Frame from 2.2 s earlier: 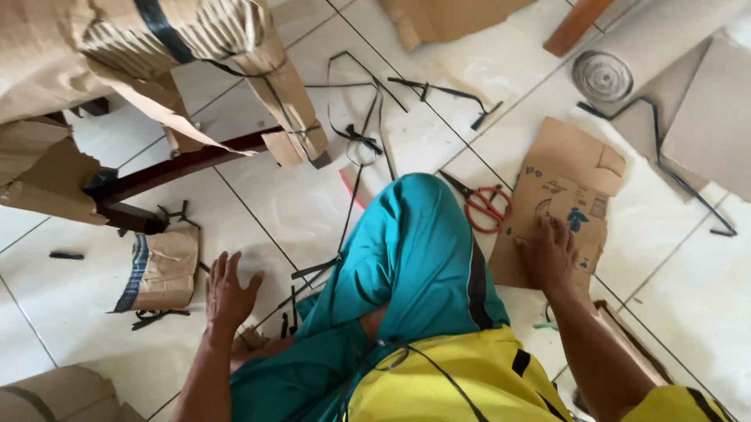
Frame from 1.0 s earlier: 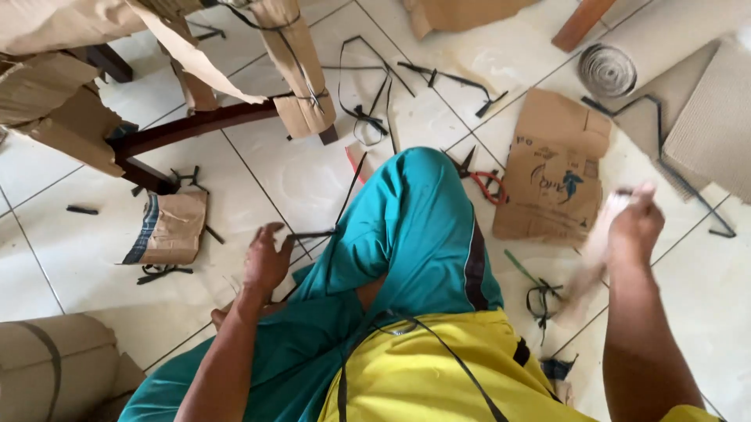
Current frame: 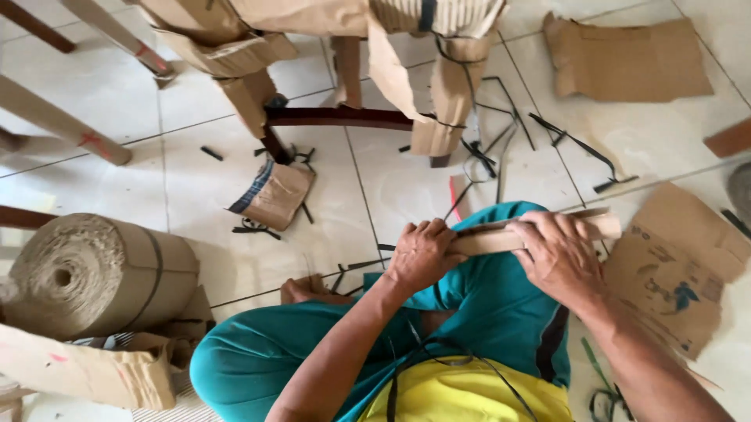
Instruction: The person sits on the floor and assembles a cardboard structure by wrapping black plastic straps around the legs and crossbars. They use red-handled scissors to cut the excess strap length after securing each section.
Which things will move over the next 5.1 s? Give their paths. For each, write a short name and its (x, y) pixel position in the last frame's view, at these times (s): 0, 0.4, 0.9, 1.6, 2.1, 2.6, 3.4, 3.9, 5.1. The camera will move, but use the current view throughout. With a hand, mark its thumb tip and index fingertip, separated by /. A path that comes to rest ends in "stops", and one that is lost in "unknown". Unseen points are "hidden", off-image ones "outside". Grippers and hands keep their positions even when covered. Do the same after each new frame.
folded cardboard strip: (516, 236) (424, 220) (330, 142) (324, 111) (343, 118) (350, 118) (376, 139) (384, 137) (385, 137)
left hand: (461, 264)/(453, 237) (391, 250)/(388, 235) (293, 132)/(279, 124) (297, 113)/(268, 131) (324, 100)/(323, 124) (346, 147)/(342, 98) (347, 150)/(349, 117) (355, 152)/(358, 147) (356, 145)/(356, 134)
right hand: (516, 252)/(511, 224) (435, 240)/(434, 220) (373, 155)/(378, 137) (358, 122)/(361, 92) (373, 140)/(364, 101) (378, 127)/(374, 118) (412, 142)/(411, 133) (407, 140)/(410, 138) (418, 246)/(408, 214)

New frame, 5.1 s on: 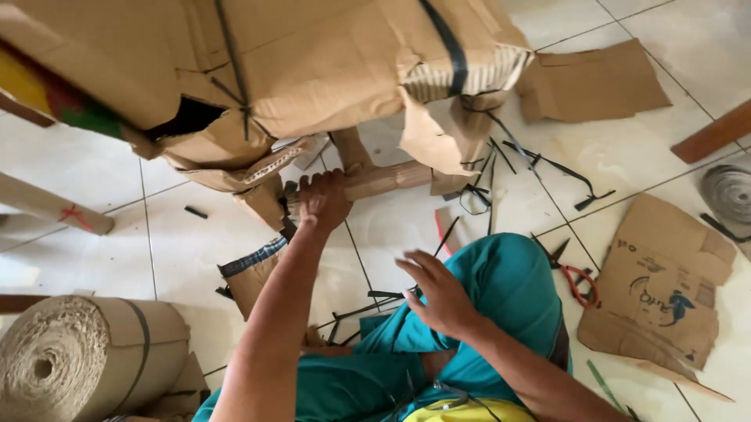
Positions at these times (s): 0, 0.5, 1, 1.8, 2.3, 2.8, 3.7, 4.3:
long black plastic strap: (490, 164) (490, 164) (490, 164) (500, 175) (542, 207) (515, 319) (431, 239) (404, 222)
left hand: (338, 194)/(337, 183) (384, 240)/(373, 214) (405, 314)/(402, 320) (408, 299)/(401, 288) (489, 248)/(488, 238) (339, 246)/(348, 259) (372, 238)/(377, 242) (392, 173)/(380, 166)
right hand: (410, 292)/(396, 262) (641, 309)/(638, 293) (593, 192)/(591, 171) (518, 193)/(511, 191) (571, 221)/(561, 219) (580, 309)/(568, 314) (418, 245)/(410, 260) (392, 197)/(393, 207)

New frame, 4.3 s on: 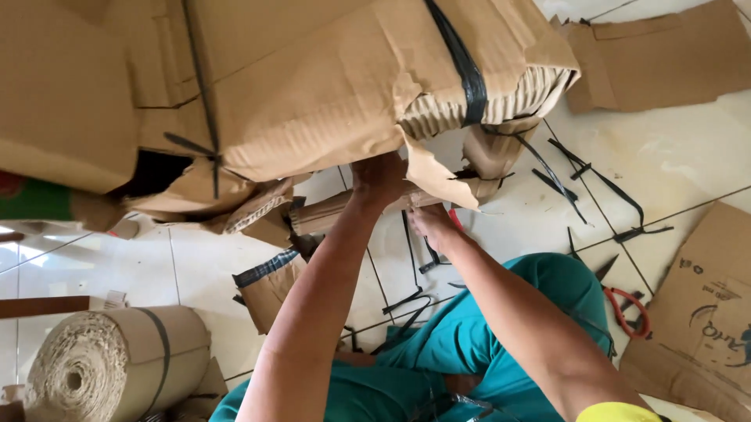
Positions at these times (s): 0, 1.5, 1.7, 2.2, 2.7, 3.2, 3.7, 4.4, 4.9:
long black plastic strap: (422, 229) (412, 202) (410, 221) (411, 206) (411, 206) (417, 196) (413, 204) stops
left hand: (408, 178)/(395, 169) (419, 226)/(422, 231) (402, 231)/(396, 220) (416, 221)/(421, 233) (410, 217)/(415, 219) (387, 198)/(380, 201) (406, 137)/(404, 154) (373, 195)/(380, 210) (421, 228)/(430, 224)
right hand: (410, 201)/(411, 212) (408, 203)/(411, 202) (444, 191)/(429, 194) (423, 233)/(408, 209) (430, 207)/(420, 224) (474, 199)/(464, 196) (428, 214)/(429, 234) (460, 219)/(446, 236) (434, 225)/(425, 230)

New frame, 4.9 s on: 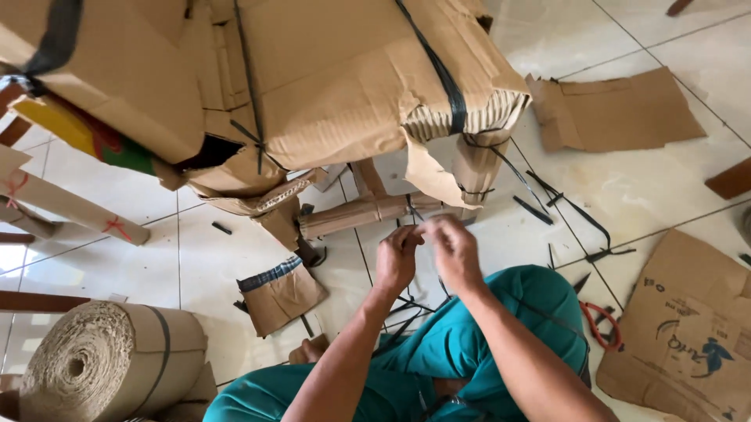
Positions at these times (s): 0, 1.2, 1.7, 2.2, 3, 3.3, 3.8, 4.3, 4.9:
left hand: (415, 233)/(423, 230) (406, 225)/(409, 223) (405, 261)/(410, 264) (410, 196)/(414, 189) (413, 184)/(405, 188) (405, 196)/(406, 191) (397, 209)/(411, 224) (387, 243)/(402, 255) (367, 290)/(371, 297)
right hand: (427, 220)/(419, 226) (444, 200)/(432, 208) (434, 180)/(416, 187) (403, 182)/(413, 174) (426, 215)/(416, 228) (428, 214)/(432, 233) (417, 269)/(413, 279) (473, 260)/(476, 244) (479, 251)/(475, 251)

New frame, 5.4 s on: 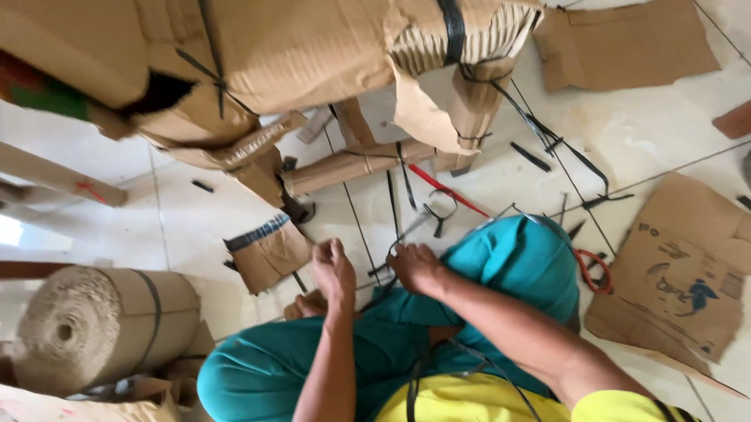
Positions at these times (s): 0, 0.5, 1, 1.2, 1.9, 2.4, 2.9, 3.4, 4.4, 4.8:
red-handled scissors: (588, 264) (588, 264) (588, 264) (588, 264) (588, 264) (609, 293) (630, 322) (607, 331) (466, 214) (435, 202)
left hand: (330, 242)/(336, 243) (387, 268)/(379, 265) (390, 272)/(390, 275) (373, 254)/(373, 263) (400, 282)/(398, 282) (410, 281)/(407, 251) (407, 279)/(401, 269) (402, 244)/(394, 238) (388, 184)/(395, 191) (389, 194)/(399, 194)
right hand: (396, 263)/(390, 258) (396, 250)/(391, 238) (523, 219)/(518, 212) (509, 225)/(503, 224) (476, 200)/(470, 198) (544, 232)/(545, 213) (575, 309)/(590, 283) (606, 344)/(626, 315) (457, 229)/(450, 208) (425, 207)/(415, 201)

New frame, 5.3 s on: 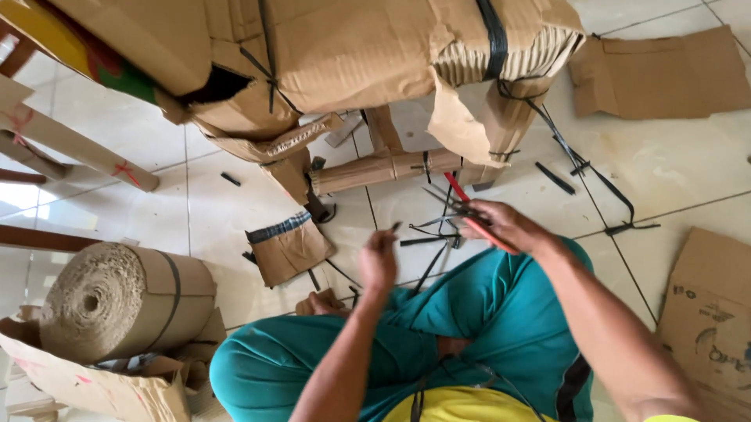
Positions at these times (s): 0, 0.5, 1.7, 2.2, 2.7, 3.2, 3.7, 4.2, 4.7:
red-handled scissors: (472, 217) (611, 259) (615, 304) stops
black plastic strap: (429, 267) (429, 267) (434, 254) (361, 237) (373, 247) (354, 162) (360, 186) (355, 177) (351, 186)
left hand: (389, 238)/(395, 238) (324, 235)/(343, 237) (374, 190)/(354, 148) (365, 187)/(364, 165) (364, 156)/(361, 170) (354, 164)/(356, 173) (360, 192)/(369, 200) (358, 204)/(364, 207) (348, 199)/(355, 206)
right hand: (466, 229)/(459, 215) (614, 263)/(628, 248) (449, 240)/(425, 248) (369, 186)/(366, 197) (363, 187)/(366, 191) (361, 179)/(359, 187) (366, 229)/(366, 227) (345, 186)/(351, 190) (358, 211)/(345, 194)

